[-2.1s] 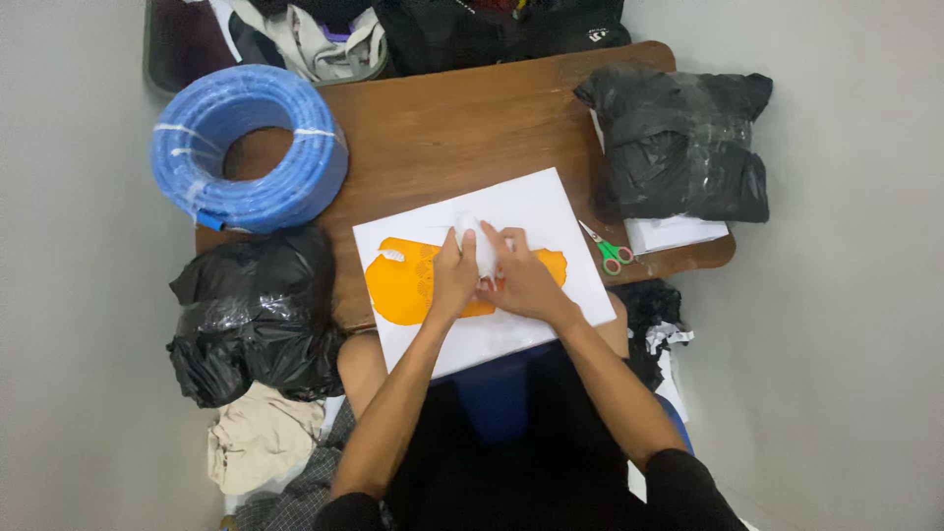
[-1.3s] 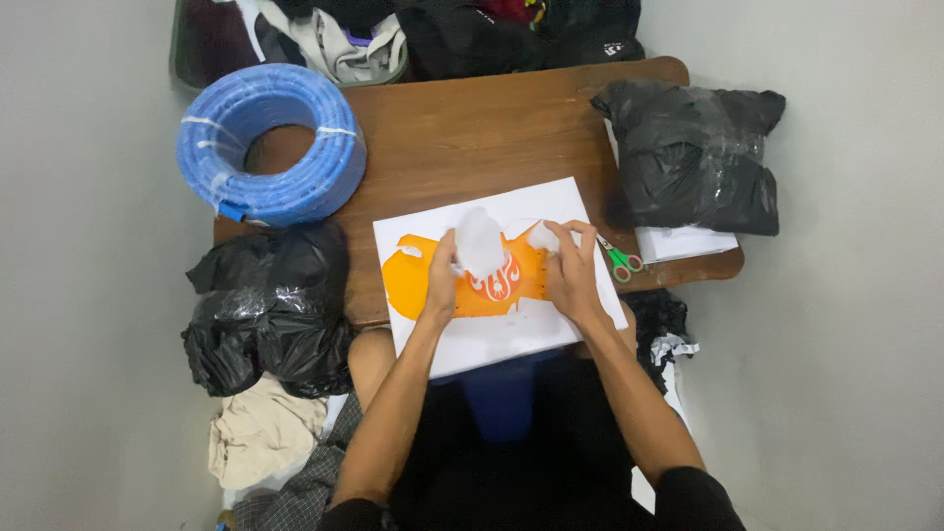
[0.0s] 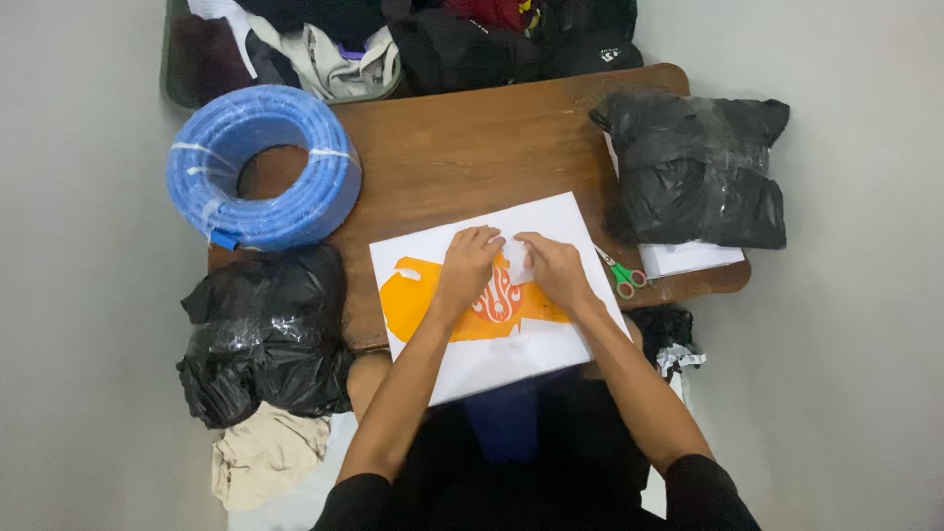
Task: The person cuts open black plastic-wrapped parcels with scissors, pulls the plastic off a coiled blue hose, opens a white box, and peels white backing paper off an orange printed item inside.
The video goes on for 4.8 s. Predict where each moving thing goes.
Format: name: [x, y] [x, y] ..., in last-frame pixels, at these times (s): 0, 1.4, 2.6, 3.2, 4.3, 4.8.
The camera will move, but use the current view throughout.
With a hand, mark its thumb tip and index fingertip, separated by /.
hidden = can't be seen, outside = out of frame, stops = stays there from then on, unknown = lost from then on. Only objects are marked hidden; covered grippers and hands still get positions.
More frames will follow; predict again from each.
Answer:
crumpled white paper wad: [515, 257] [587, 293] [575, 300] [573, 315] [556, 294] [548, 307]
left hand: [496, 255]/[501, 241] [566, 302]/[567, 239] [558, 302]/[570, 288] [558, 311]/[554, 300] [497, 315]/[496, 296] [508, 327]/[509, 316]
right hand: [526, 249]/[517, 231] [568, 301]/[580, 297] [596, 290]/[592, 292] [579, 308]/[595, 290] [551, 303]/[550, 272] [528, 303]/[539, 301]

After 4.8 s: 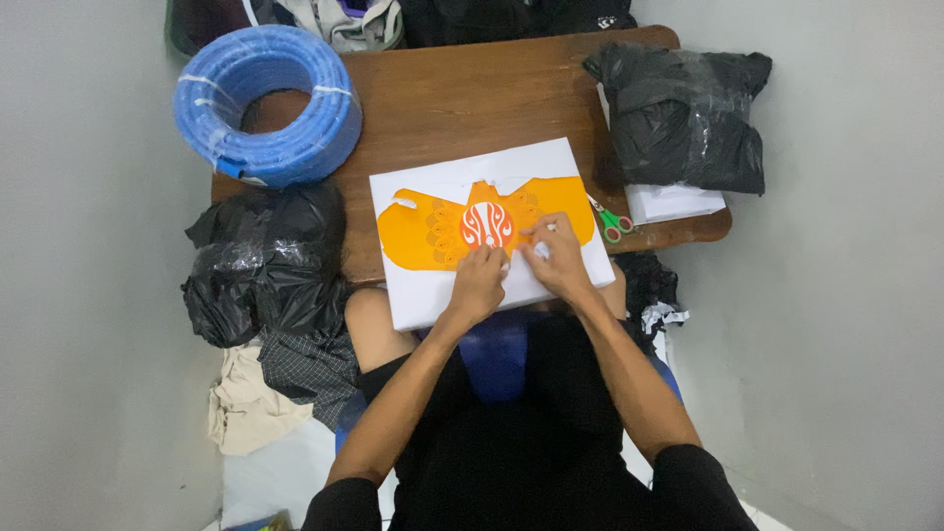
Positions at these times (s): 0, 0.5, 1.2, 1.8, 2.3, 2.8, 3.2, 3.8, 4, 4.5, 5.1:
white and orange box: [490, 233] [490, 236] [488, 233] [481, 217] [484, 214] [478, 213] [479, 214] [473, 210] stops
crumpled white paper wad: [540, 249] [530, 270] [520, 281] [557, 261] [570, 257] [606, 276] [603, 255] [633, 255] [632, 255] [636, 263] [629, 254]
torn white paper piece: hidden hidden hidden hidden hidden hidden hidden [546, 230] [537, 231] [534, 226] [525, 224]
left hand: [503, 274]/[504, 263] [498, 270]/[502, 265] [494, 263]/[498, 252] [485, 250]/[487, 240] [561, 285]/[552, 240] [567, 278]/[569, 232] [586, 278]/[585, 238] [552, 240]/[546, 226] [548, 242]/[548, 227] [542, 236]/[533, 215] [539, 230]/[531, 210]
right hand: [521, 246]/[532, 244] [519, 275]/[514, 265] [508, 287]/[501, 271] [531, 265]/[526, 262] [543, 259]/[540, 255] [602, 277]/[595, 281] [594, 250]/[594, 236] [640, 228]/[622, 245] [652, 234]/[646, 224] [649, 242]/[638, 257] [628, 224]/[608, 222]

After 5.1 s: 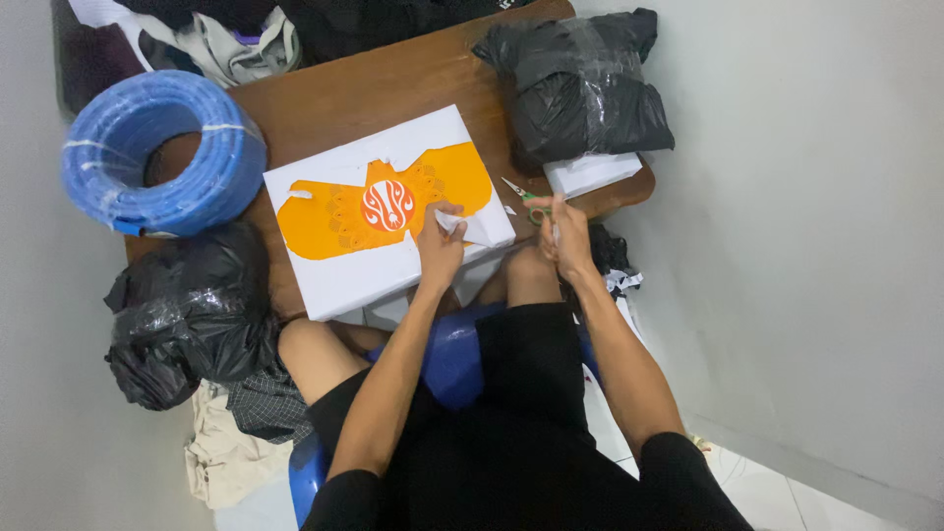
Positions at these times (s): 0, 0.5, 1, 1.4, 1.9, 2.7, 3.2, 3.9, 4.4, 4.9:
green-handled scissors: [528, 199] [529, 199] [509, 213] [500, 274] [489, 271] [487, 260] [487, 262] [491, 243] [459, 231] [417, 208]
crumpled white paper wad: [555, 232] [544, 230] [533, 229] [520, 297] [506, 301] [496, 296] [498, 303] [511, 265] [495, 247] [461, 242]
torn white paper piece: [448, 221] [447, 228] [442, 228] [443, 228] [440, 234] [452, 226] [448, 240] [442, 240] [401, 221] [410, 240]
left hand: [464, 225]/[451, 206] [462, 226]/[438, 214] [468, 233]/[425, 213] [460, 230]/[441, 217] [460, 238]/[447, 228] [478, 236]/[462, 242] [468, 238]/[462, 234] [463, 249]/[464, 246] [395, 247]/[388, 217] [393, 247]/[397, 233]
right hand: [547, 202]/[529, 204] [540, 219]/[545, 206] [516, 235]/[513, 221] [507, 262]/[490, 285] [493, 270]/[481, 283] [492, 263]/[473, 280] [497, 269]/[477, 283] [494, 263]/[486, 265] [470, 263]/[484, 235] [473, 224]/[471, 217]

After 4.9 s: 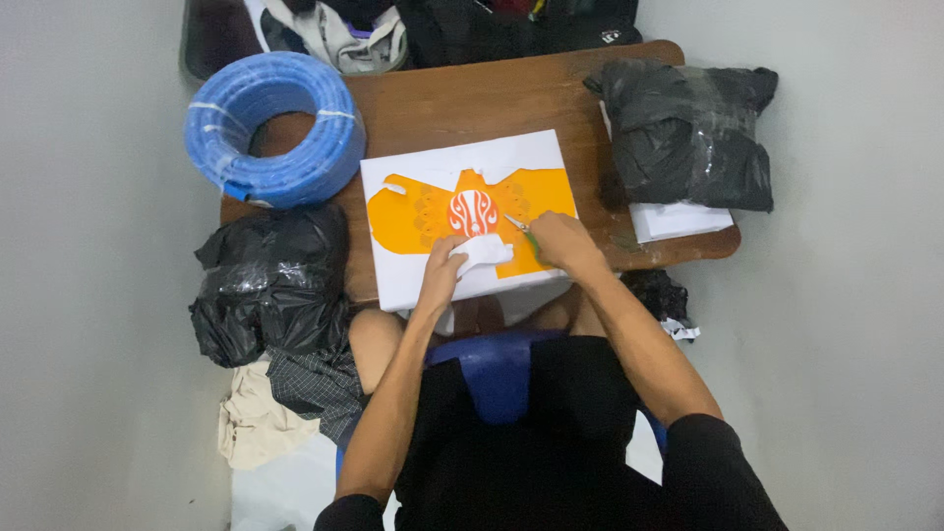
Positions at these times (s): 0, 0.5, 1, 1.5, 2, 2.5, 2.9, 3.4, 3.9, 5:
white and orange box: [472, 218] [481, 223] [481, 223] [476, 226] [480, 224] [477, 223] [485, 222] [503, 210] stops
crumpled white paper wad: [538, 266] [505, 255] [546, 249] [525, 262] [529, 261] [516, 268] [518, 269] [534, 262] [535, 254] [522, 271]
left hand: [464, 256]/[468, 243] [503, 251]/[486, 243] [489, 266]/[499, 241] [489, 273]/[495, 261] [493, 264]/[497, 257] [483, 254]/[486, 247] [480, 253]/[480, 248] [505, 245]/[503, 250] [491, 254]/[492, 252] [487, 260]/[485, 240]
right hand: [546, 249]/[544, 242] [485, 271]/[495, 229] [539, 252]/[527, 233] [507, 253]/[507, 251] [511, 253]/[511, 251] [495, 264]/[499, 261] [494, 270]/[501, 264] [522, 257]/[518, 248] [519, 266]/[530, 256] [511, 284]/[526, 261]

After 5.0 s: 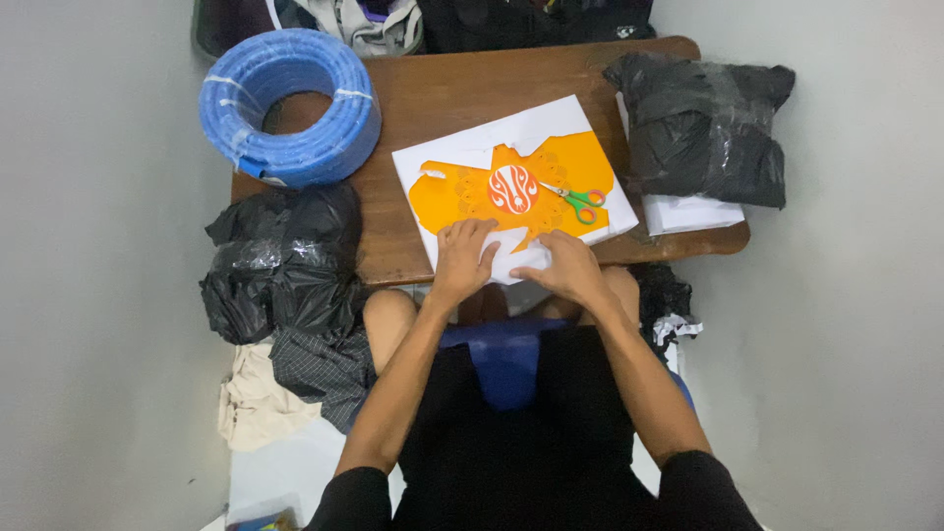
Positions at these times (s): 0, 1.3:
crumpled white paper wad: [531, 257] [602, 217]
right hand: [520, 269]/[535, 246] [570, 203]/[577, 210]

